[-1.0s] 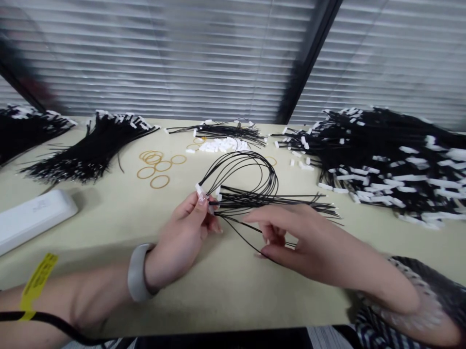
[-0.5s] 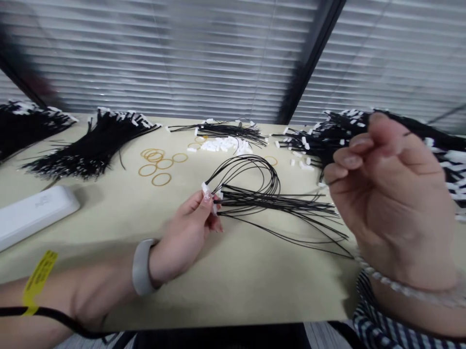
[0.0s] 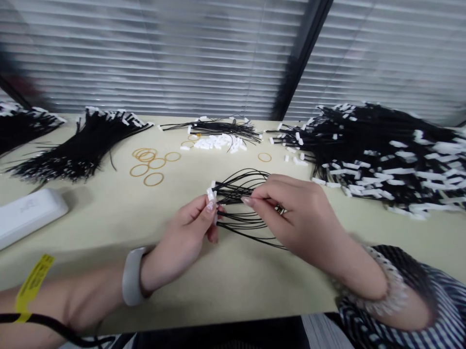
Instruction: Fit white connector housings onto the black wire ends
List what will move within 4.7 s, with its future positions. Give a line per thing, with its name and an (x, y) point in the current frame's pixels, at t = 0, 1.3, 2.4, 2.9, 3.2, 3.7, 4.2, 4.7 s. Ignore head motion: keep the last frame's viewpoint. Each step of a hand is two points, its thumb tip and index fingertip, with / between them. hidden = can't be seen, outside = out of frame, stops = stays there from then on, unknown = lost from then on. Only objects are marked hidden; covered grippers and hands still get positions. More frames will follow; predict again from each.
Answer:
looped black wire harness with white connectors: (242, 206) (229, 185) (229, 183) (229, 188) (228, 187) (228, 190) (239, 207) (240, 213)
left hand: (215, 203)/(221, 216) (202, 190)/(207, 199) (198, 191)/(202, 196) (202, 190)/(207, 199) (200, 191)/(205, 197) (202, 192)/(210, 204) (217, 203)/(221, 217) (220, 208)/(222, 224)
right hand: (255, 199)/(254, 210) (266, 219)/(271, 229) (277, 200)/(277, 207) (347, 162)/(336, 140) (259, 213)/(260, 214) (369, 149)/(396, 97) (246, 205)/(242, 212) (242, 209)/(239, 218)

